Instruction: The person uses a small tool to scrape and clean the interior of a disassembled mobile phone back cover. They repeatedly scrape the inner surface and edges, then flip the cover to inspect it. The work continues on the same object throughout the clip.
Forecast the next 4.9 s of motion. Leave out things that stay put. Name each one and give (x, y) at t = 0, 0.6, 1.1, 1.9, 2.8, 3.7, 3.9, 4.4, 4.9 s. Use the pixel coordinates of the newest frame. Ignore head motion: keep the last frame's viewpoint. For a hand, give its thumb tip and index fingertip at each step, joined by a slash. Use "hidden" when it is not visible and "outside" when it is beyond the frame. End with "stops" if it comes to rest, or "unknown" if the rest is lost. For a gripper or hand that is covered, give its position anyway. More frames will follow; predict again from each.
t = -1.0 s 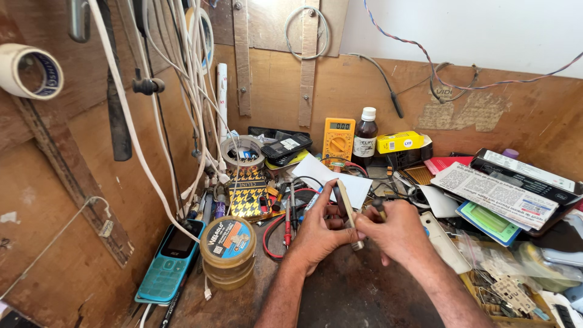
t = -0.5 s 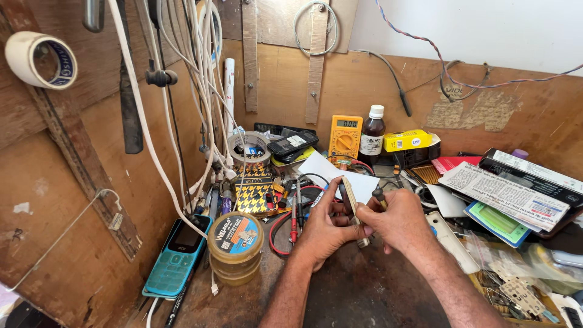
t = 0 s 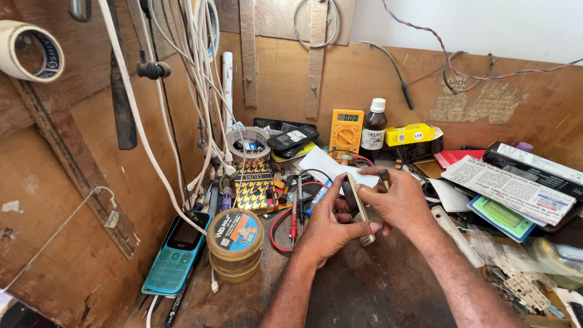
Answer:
gold mobile phone body: (358, 209) (357, 210) (353, 201) (349, 200) (349, 202) (351, 202) (351, 202) (346, 195) (343, 193)
yellow-green precision screwdriver: (386, 184) (376, 176) (409, 215) (385, 221) (402, 238) (402, 238) (402, 238) (402, 238) hidden
flat metal blade tool with yellow band: hidden hidden hidden (464, 298) (464, 298) (451, 296) (446, 294) (435, 246) (387, 226)
left hand: (375, 230)/(341, 177) (376, 231)/(353, 175) (365, 208)/(344, 173) (361, 201)/(344, 180) (362, 202)/(342, 182) (364, 203)/(345, 183) (364, 203)/(343, 182) (357, 196)/(338, 178) (354, 194)/(337, 169)
right hand: (358, 187)/(362, 176) (354, 179)/(353, 173) (408, 190)/(390, 187) (389, 227)/(394, 225) (443, 296)/(467, 290) (441, 302)/(466, 292) (443, 303)/(460, 301) (432, 248)/(436, 228) (374, 221)/(376, 209)

